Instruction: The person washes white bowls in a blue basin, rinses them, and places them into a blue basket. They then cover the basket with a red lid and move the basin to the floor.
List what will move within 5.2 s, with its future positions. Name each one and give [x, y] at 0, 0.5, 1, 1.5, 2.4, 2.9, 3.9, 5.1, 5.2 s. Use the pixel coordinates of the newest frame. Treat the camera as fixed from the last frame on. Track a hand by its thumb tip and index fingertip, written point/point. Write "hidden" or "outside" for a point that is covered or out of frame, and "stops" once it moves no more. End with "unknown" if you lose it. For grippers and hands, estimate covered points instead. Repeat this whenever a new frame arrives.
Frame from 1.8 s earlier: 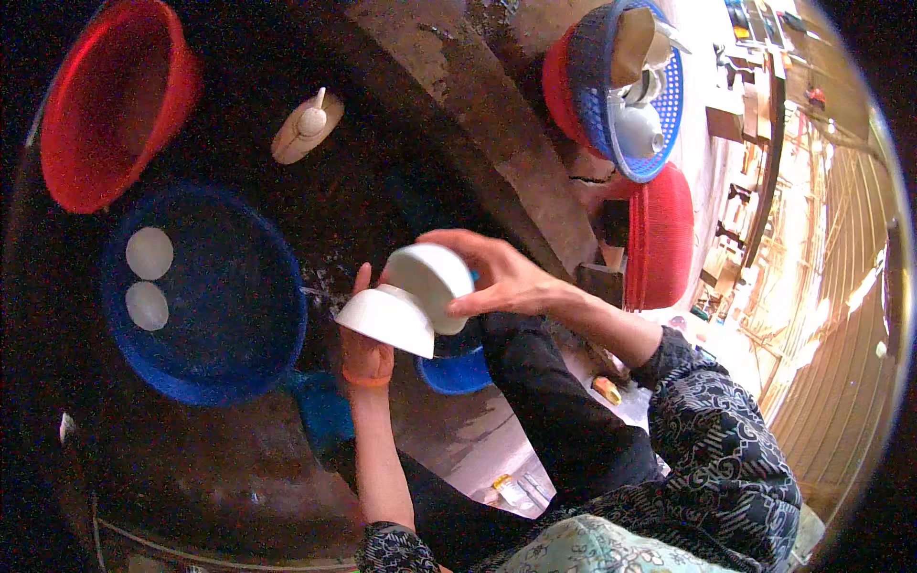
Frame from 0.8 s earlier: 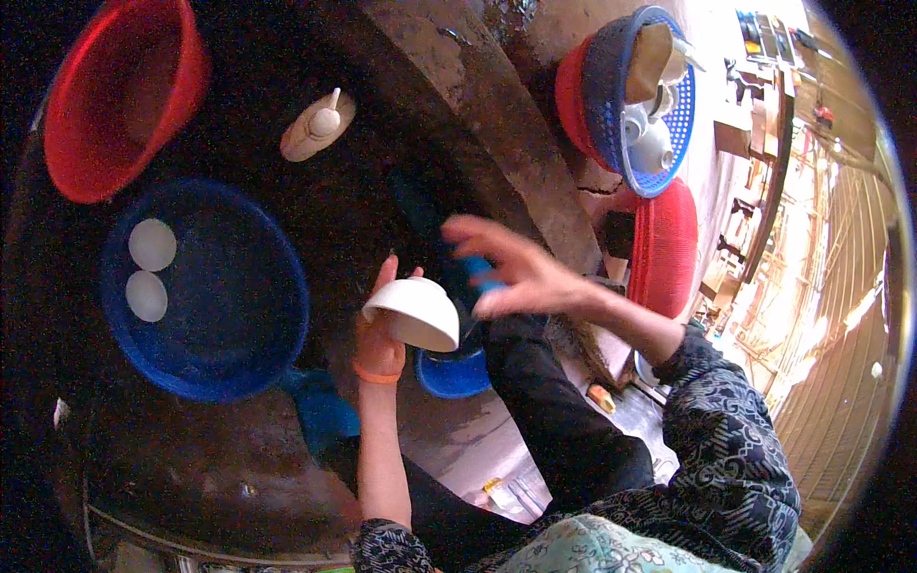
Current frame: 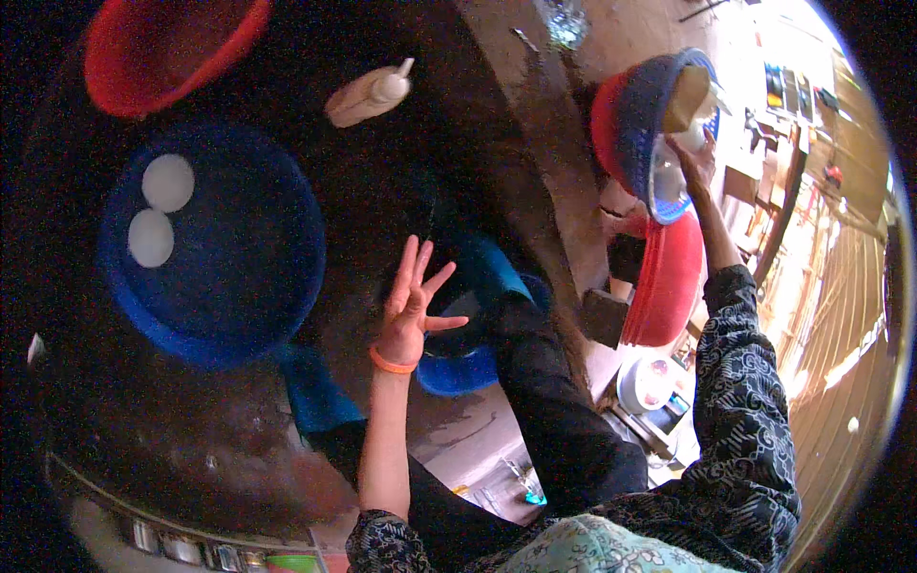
white bowl: [168, 183] [168, 183] [180, 152] [198, 134] [244, 304] [325, 295] [673, 117] [664, 125] [664, 125]
white bowl: [150, 238] [150, 238] [161, 216] [195, 195] [292, 351] [340, 391] [644, 206] [697, 128] [682, 120]
left hand: [419, 289]/[414, 239] [350, 294]/[351, 258] [329, 327]/[336, 303] [321, 348]/[331, 320] [249, 378]/[255, 332] [271, 403]/[289, 322] [675, 148]/[633, 169] [638, 165]/[594, 138] [627, 174]/[583, 150]
right hand: [669, 140]/[703, 128] [571, 152]/[582, 133] [170, 192]/[171, 161] [201, 170]/[199, 146] [287, 316]/[286, 300] [356, 339]/[347, 315] [675, 132]/[648, 129] [711, 149]/[697, 131] [697, 140]/[683, 126]

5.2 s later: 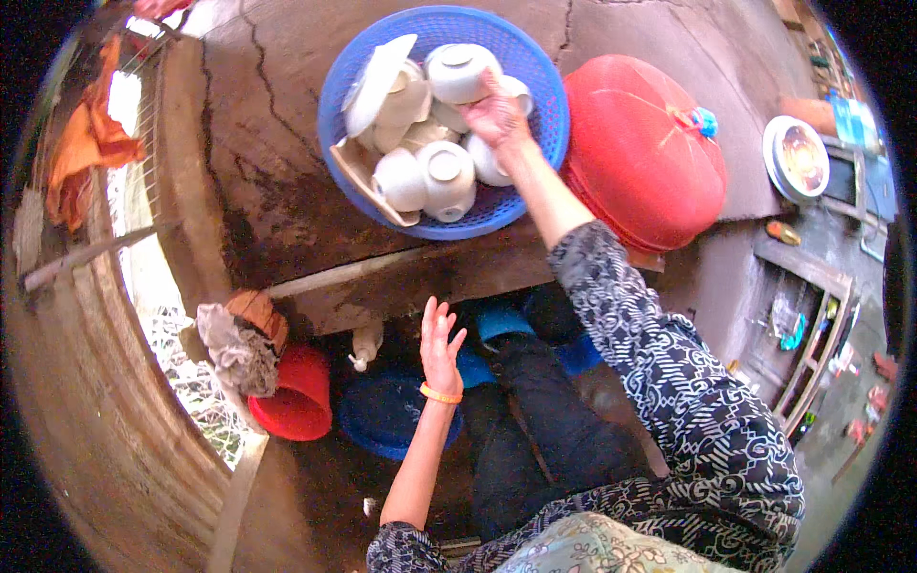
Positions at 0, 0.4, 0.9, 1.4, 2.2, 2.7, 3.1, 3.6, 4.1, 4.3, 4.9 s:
red mesh dome lid: [643, 152] [643, 152] [642, 145] [662, 101] [425, 141] [432, 127] [440, 130] [432, 135] stops
left hand: [440, 318]/[431, 300] [451, 303]/[446, 287] [462, 315]/[456, 301] [467, 323]/[467, 310] [474, 327]/[478, 315] [458, 339]/[463, 327] [448, 349]/[453, 335] [431, 382]/[435, 368] [451, 427]/[451, 415] [468, 438]/[467, 425] [552, 484]/[554, 475]
right hand: [489, 67]/[475, 61] [527, 148]/[503, 147] [644, 217]/[604, 202] [676, 133]/[651, 110] [475, 239]/[464, 214] [567, 171]/[552, 164] [559, 187]/[546, 184] [555, 186]/[546, 189] [501, 229]/[500, 222] [473, 271]/[471, 260] [441, 384]/[450, 374]

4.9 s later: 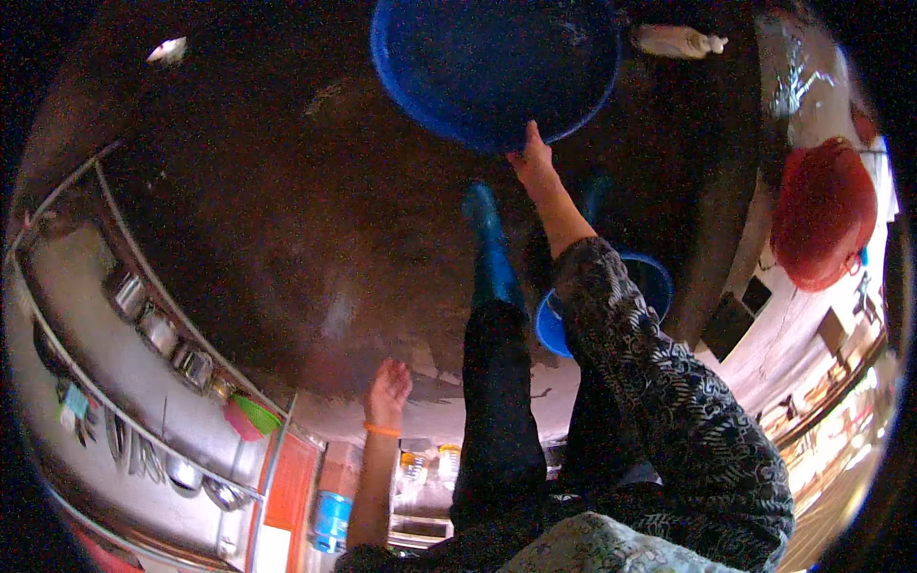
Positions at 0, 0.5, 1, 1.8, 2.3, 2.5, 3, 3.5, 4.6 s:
large blue basin: [496, 54] [513, 54] [547, 105] [554, 223] [561, 204] [575, 203] [552, 186] [328, 164] [597, 129]
left hand: [380, 370]/[388, 361] [405, 363]/[413, 352] [396, 314]/[399, 301] [409, 288]/[414, 280] [412, 273]/[420, 264] [408, 284]/[417, 273] [362, 312]/[373, 300] [353, 356]/[359, 345] [317, 344]/[326, 328]
right hand: [528, 124]/[525, 136] [542, 131]/[541, 132] [543, 192]/[541, 194] [552, 279]/[536, 280] [583, 258]/[566, 257] [588, 249]/[579, 250] [604, 207]/[613, 214] [382, 128]/[400, 97] [619, 133]/[626, 79]

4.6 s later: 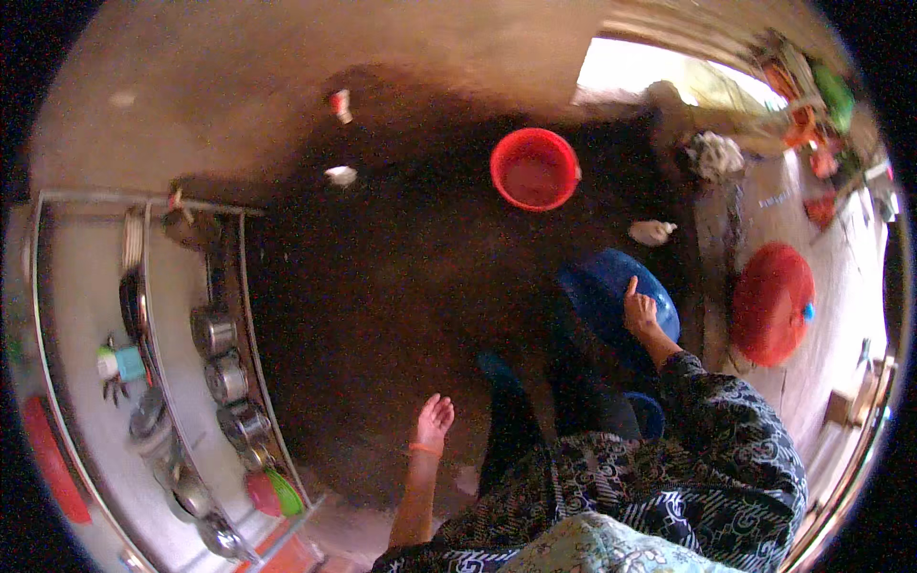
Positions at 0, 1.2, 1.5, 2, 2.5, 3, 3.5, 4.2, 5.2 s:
large blue basin: [616, 304] [617, 366] [614, 406] [636, 407] [650, 397] [618, 406] [638, 389] [735, 367] [742, 353]
right hand: [631, 309]/[637, 276] [612, 392]/[641, 392] [591, 426]/[617, 431] [604, 424]/[626, 441] [619, 423]/[634, 441] [588, 423]/[612, 425] [622, 417]/[643, 399] [707, 372]/[711, 370] [588, 377]/[593, 377]

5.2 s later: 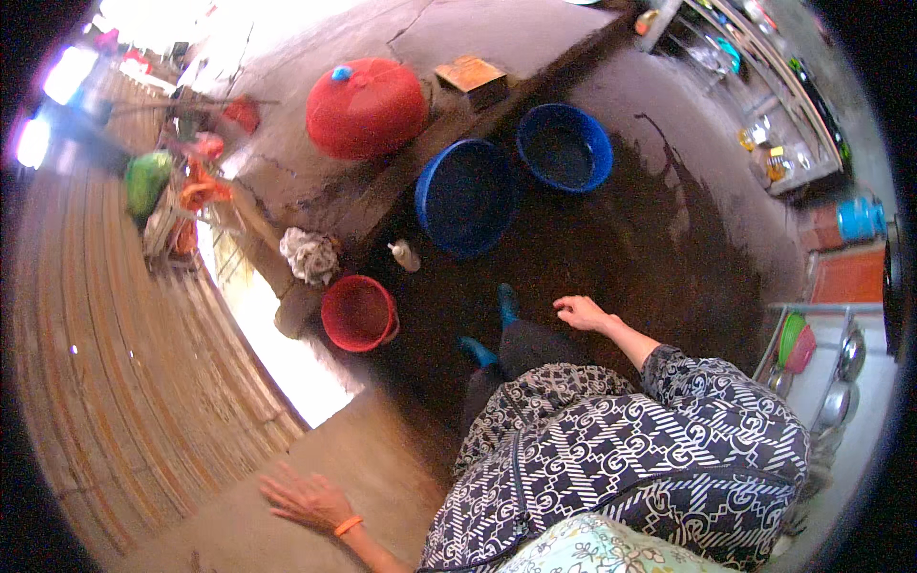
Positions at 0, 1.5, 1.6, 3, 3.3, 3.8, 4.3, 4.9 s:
left hand: [308, 484]/[278, 467] [422, 230]/[421, 228] [421, 229]/[420, 227] [557, 169]/[550, 171] [537, 178]/[532, 184] [516, 105]/[512, 109] [529, 58]/[524, 61] [490, 64]/[488, 70]
right hand: [559, 316]/[555, 304] [516, 386]/[510, 391] [521, 385]/[515, 390] [686, 240]/[684, 240] [668, 205]/[666, 207] [643, 124]/[644, 128] [643, 95]/[644, 100] [588, 27]/[587, 31]

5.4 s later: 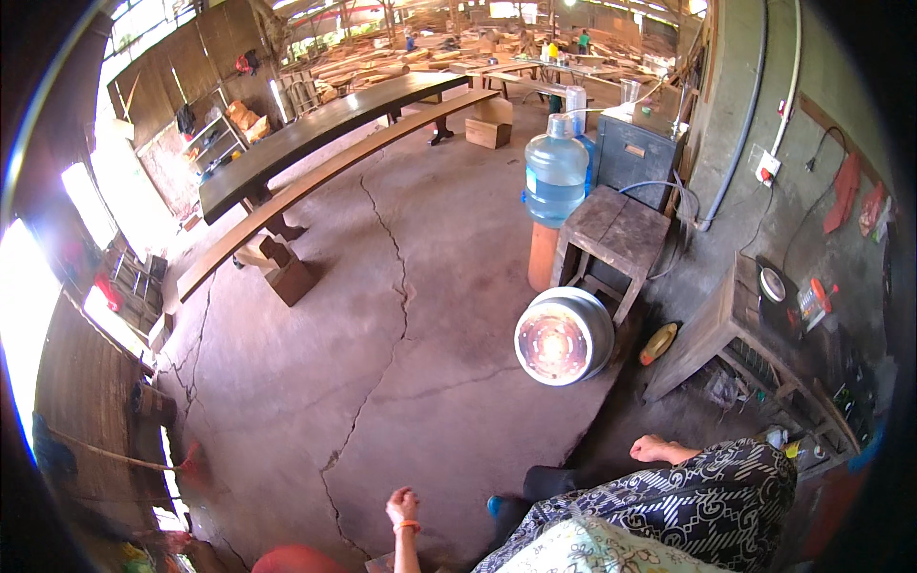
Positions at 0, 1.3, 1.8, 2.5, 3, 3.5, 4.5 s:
left hand: [410, 495]/[412, 490] [405, 541]/[406, 541] [305, 502]/[308, 505] [266, 463]/[271, 466] [200, 450]/[202, 456] [171, 398]/[165, 399] [146, 359]/[144, 359]
right hand: [632, 457]/[631, 455] [460, 357]/[461, 357] [392, 391]/[393, 392] [326, 318]/[330, 320] [250, 331]/[251, 329] [242, 315]/[250, 306] [215, 276]/[220, 265]

